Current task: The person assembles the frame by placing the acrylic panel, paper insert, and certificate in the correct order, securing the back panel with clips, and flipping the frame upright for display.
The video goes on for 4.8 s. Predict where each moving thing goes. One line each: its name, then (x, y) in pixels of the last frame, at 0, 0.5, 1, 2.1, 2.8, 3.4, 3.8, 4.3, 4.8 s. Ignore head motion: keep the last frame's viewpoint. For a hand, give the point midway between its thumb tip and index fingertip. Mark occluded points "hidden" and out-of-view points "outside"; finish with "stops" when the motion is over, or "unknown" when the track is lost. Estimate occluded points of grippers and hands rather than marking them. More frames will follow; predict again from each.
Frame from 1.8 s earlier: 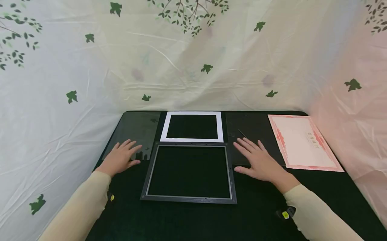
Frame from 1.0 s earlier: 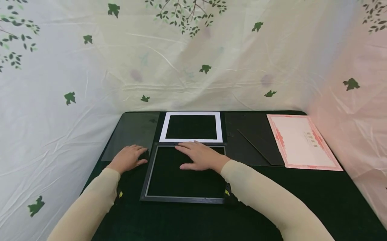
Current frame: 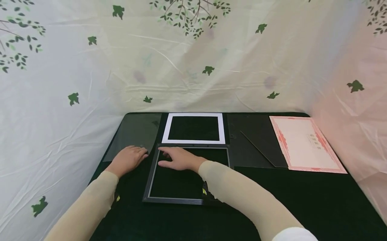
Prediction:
clear acrylic panel: (136, 135) (137, 137) (138, 138) (161, 144) (193, 153) (203, 153) (205, 150) (198, 159) (194, 167)
left hand: (148, 154) (152, 155) (150, 156) (148, 148) (157, 144) (169, 158) (170, 160) (166, 173) (165, 180)
right hand: (159, 155) (155, 147) (153, 151) (193, 134) (230, 135) (241, 133) (244, 128) (234, 149) (230, 156)

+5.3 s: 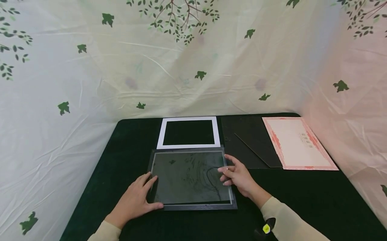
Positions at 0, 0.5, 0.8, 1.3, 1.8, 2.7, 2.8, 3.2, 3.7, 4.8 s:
left hand: (161, 190) (161, 191) (162, 191) (161, 191) (161, 190) (160, 189) (159, 187) (153, 162) (158, 143) (166, 140)
right hand: (224, 162) (224, 163) (223, 163) (223, 166) (223, 172) (222, 174) (222, 173) (226, 156) (220, 138) (216, 137)

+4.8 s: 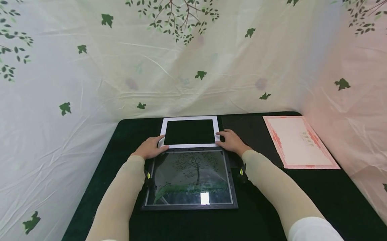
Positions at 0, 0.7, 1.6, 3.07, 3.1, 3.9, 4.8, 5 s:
white paper mat border: (190, 132) (190, 131) (190, 129) (197, 148) (197, 149) (192, 165) (189, 172) (189, 174)
right hand: (217, 137) (217, 134) (215, 131) (232, 155) (232, 156) (227, 169) (222, 177) (222, 179)

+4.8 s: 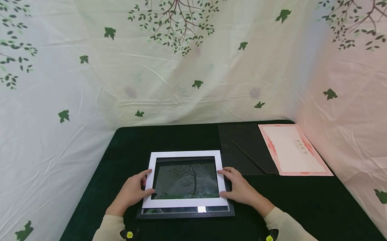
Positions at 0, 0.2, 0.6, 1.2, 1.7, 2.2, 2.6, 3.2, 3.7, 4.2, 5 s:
left hand: (154, 180) (155, 181) (155, 185) (158, 188) (158, 188) (158, 186) (171, 175) (216, 168) (244, 167) (254, 168) (253, 168)
right hand: (218, 183) (218, 184) (219, 185) (219, 187) (219, 187) (226, 182) (271, 168) (289, 171) (289, 170) (293, 164) (289, 165)

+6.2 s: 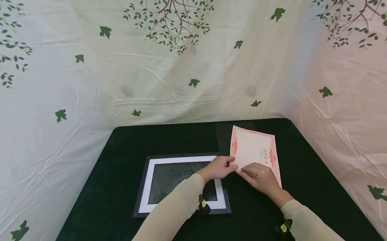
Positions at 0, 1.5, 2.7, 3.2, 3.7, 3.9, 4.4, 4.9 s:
pink-bordered certificate: (255, 154) (216, 158) (208, 146) (202, 150) (182, 139) (177, 136) (177, 122) (191, 150)
left hand: (237, 162) (195, 159) (184, 146) (177, 138) (164, 129) (160, 126) (167, 131) (189, 159)
right hand: (240, 172) (238, 165) (231, 153) (227, 151) (219, 140) (214, 139) (211, 122) (221, 128)

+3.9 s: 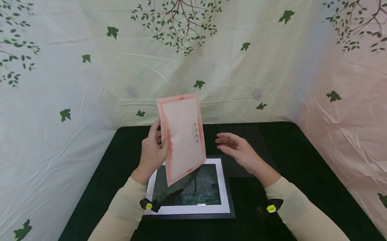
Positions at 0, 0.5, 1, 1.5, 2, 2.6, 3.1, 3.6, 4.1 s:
pink-bordered certificate: (183, 137) (183, 123) (197, 152) (199, 167) (211, 170) (210, 174) (200, 179) (190, 183) (187, 184)
left hand: (166, 127) (173, 133) (194, 161) (206, 179) (193, 181) (176, 184) (168, 193) (160, 198) (160, 200)
right hand: (219, 141) (217, 124) (227, 130) (232, 164) (239, 168) (239, 170) (231, 173) (220, 175) (217, 176)

